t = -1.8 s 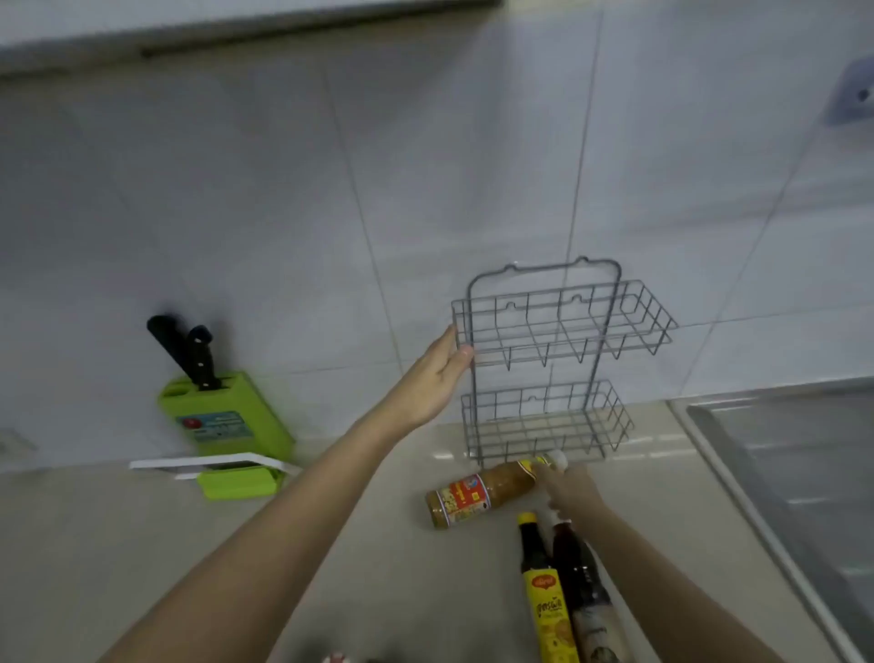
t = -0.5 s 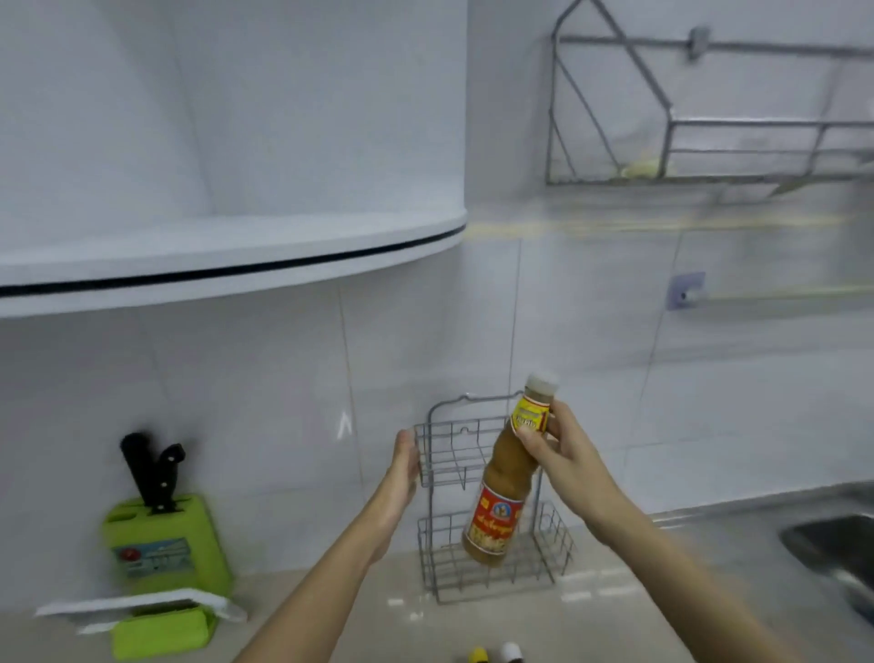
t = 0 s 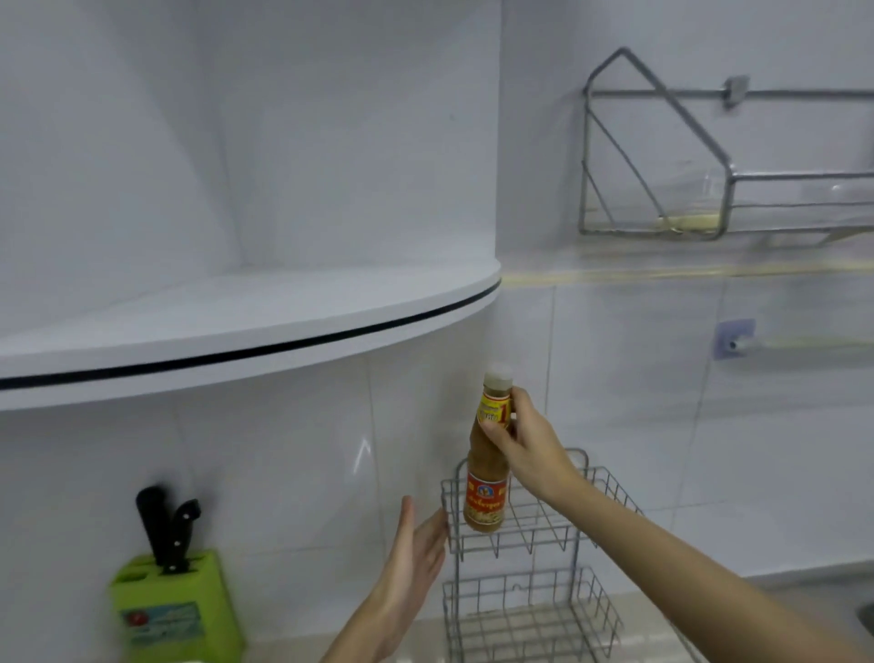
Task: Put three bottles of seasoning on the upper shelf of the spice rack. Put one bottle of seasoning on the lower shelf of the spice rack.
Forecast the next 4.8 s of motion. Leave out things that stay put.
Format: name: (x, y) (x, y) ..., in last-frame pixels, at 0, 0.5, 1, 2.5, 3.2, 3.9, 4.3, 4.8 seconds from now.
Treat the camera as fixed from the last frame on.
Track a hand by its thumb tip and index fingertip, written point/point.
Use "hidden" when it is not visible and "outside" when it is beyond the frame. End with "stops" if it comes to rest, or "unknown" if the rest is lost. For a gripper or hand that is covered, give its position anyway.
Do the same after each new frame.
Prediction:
tall light-brown sauce bottle with red label: (489, 455) (472, 480) stops
Maggi bottle with yellow cap and label: outside outside outside outside (521, 477) (515, 497) (518, 497) (511, 492)
dark amber sauce bottle with white cap: outside outside outside outside (566, 441) (545, 484) stops
left hand: (415, 496)/(451, 512) (425, 503)/(450, 511) (431, 537)/(420, 544) (515, 657)/(510, 647) (526, 432)/(517, 417) (527, 437)/(526, 437) (534, 463)/(526, 458) outside
right hand: (485, 418)/(491, 398) (465, 470)/(465, 456) (505, 496)/(506, 475) outside (573, 405)/(575, 390) (546, 449)/(544, 450) (566, 455)/(570, 441) outside

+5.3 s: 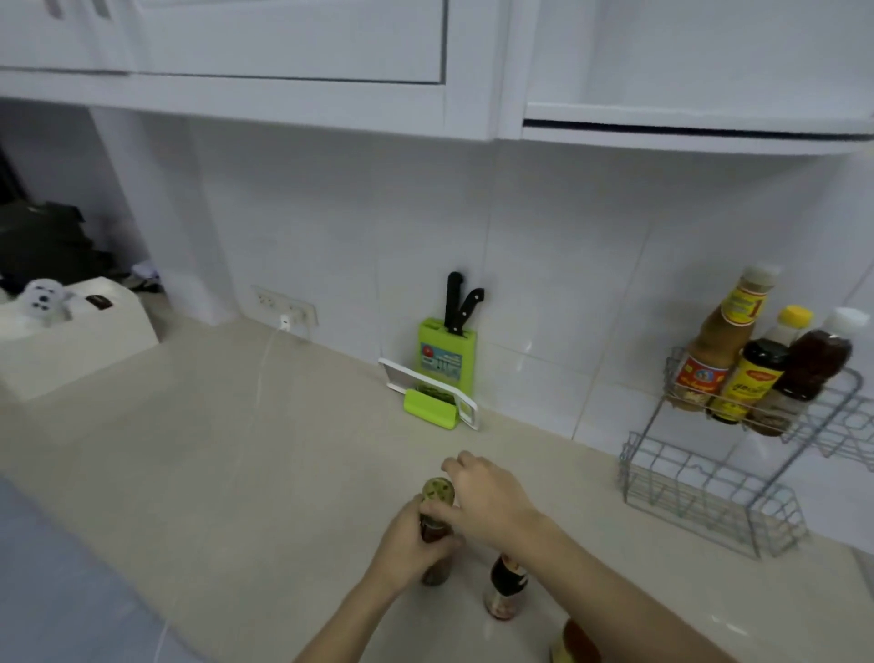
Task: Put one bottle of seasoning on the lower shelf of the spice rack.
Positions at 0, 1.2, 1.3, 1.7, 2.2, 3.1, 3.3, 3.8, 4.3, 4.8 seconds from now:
red sauce bottle with gold cap and dark label: (437, 533) (433, 541) (432, 541) (432, 534) (436, 540) (711, 497) (734, 479) (680, 448) (658, 452) (655, 451)
left hand: (455, 545)/(443, 522) (453, 524)/(437, 513) (453, 526)/(437, 517) (452, 529)/(438, 508) (451, 532)/(439, 510) (619, 460)/(622, 443) (612, 452)/(614, 449) (613, 476)/(620, 454) (632, 488)/(642, 452) (640, 488)/(645, 452)
right hand: (425, 498)/(446, 468) (423, 495)/(445, 495) (417, 487)/(445, 492) (422, 498)/(456, 483) (420, 491)/(451, 498) (785, 476)/(766, 499) (821, 492)/(794, 506) (708, 421)/(710, 424) (670, 426)/(672, 417) (674, 426)/(671, 413)

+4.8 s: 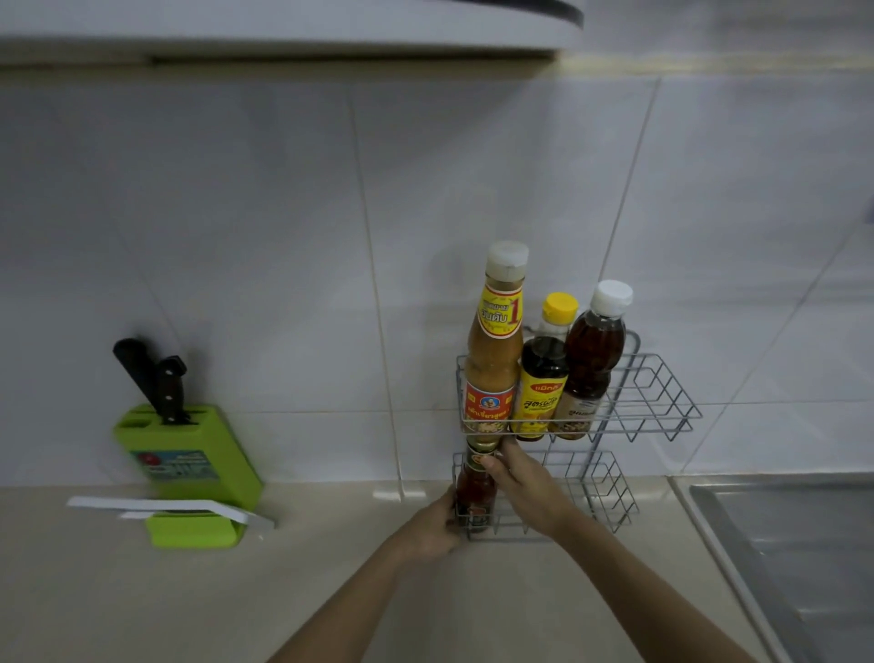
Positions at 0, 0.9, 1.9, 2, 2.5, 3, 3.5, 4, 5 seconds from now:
small dark sauce bottle with red-and-white cap: outside outside outside outside outside (484, 571) (592, 483) (516, 487) (517, 489)
left hand: (472, 540)/(470, 479) outside outside outside outside (423, 568)/(427, 553) (437, 513)/(451, 522) (458, 490)/(464, 491) outside
right hand: (484, 456)/(479, 434) outside outside outside outside (537, 535)/(545, 540) (643, 469)/(639, 484) (517, 461)/(522, 450) outside

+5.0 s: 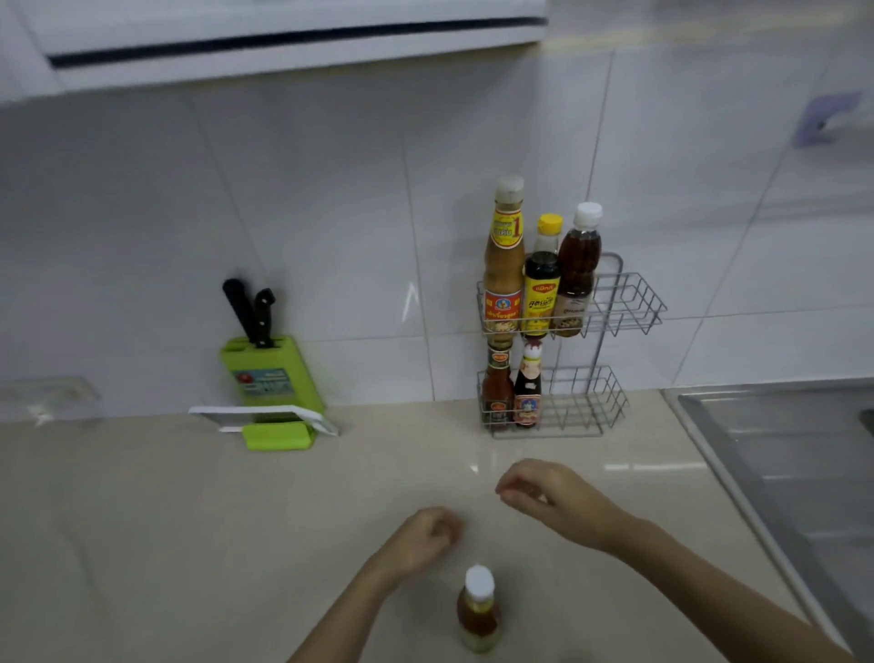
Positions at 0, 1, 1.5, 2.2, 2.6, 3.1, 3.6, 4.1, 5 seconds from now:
small chili sauce bottle with yellow label and white cap: (478, 610) (478, 616) (473, 608) (509, 585) (521, 559) (580, 443) (590, 368) (557, 383) (558, 389)
left hand: (452, 550)/(466, 547) (498, 647)/(490, 608) (497, 616)/(478, 589) (490, 643)/(475, 595) (480, 602)/(479, 573) (469, 516)/(472, 503) (473, 447)/(477, 435) (482, 433)/(490, 403) (497, 496)/(504, 490)
right hand: (500, 502)/(497, 502) (473, 604)/(468, 565) (448, 571)/(454, 539) (500, 561)/(495, 538) (519, 525)/(525, 518) (624, 414)/(613, 413) (624, 338)/(621, 349) (553, 363)/(549, 352) (600, 481)/(602, 471)

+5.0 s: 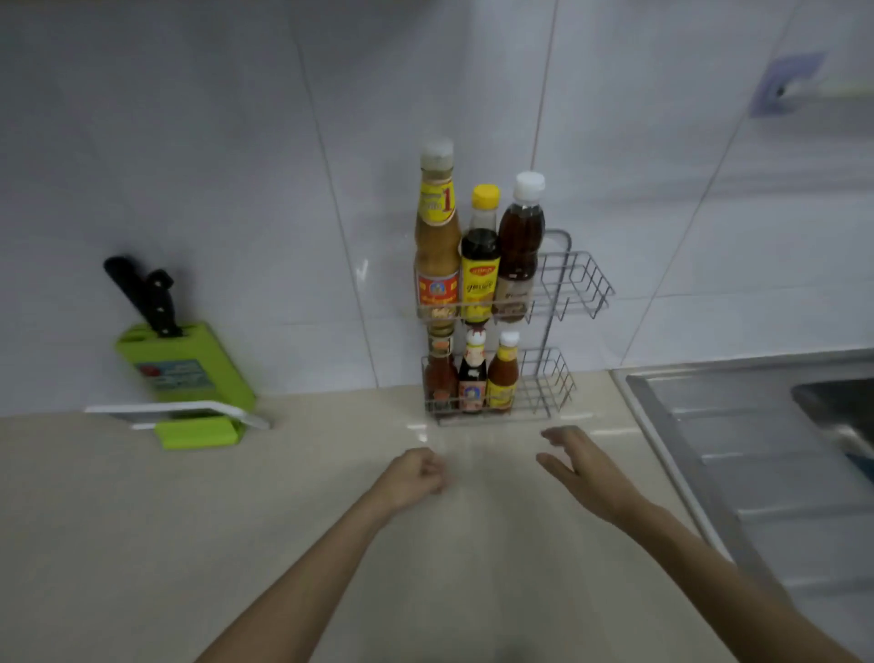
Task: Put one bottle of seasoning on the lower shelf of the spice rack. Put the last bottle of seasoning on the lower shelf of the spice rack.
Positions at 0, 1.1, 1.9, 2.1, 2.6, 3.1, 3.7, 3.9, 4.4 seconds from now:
small dark bottle with green label: hidden outside outside outside outside outside outside (519, 653) (504, 621)
green bottle cap: hidden outside outside outside outside outside (512, 631) (516, 594) (514, 570)
left hand: (435, 494)/(443, 486) outside outside outside outside outside outside/(516, 656) outside/(541, 623) (542, 656)/(517, 616)
right hand: (542, 474)/(545, 463) outside outside/(509, 639) outside/(506, 634) outside/(506, 646) outside (487, 630)/(491, 580) (477, 581)/(478, 565) (481, 566)/(488, 535)

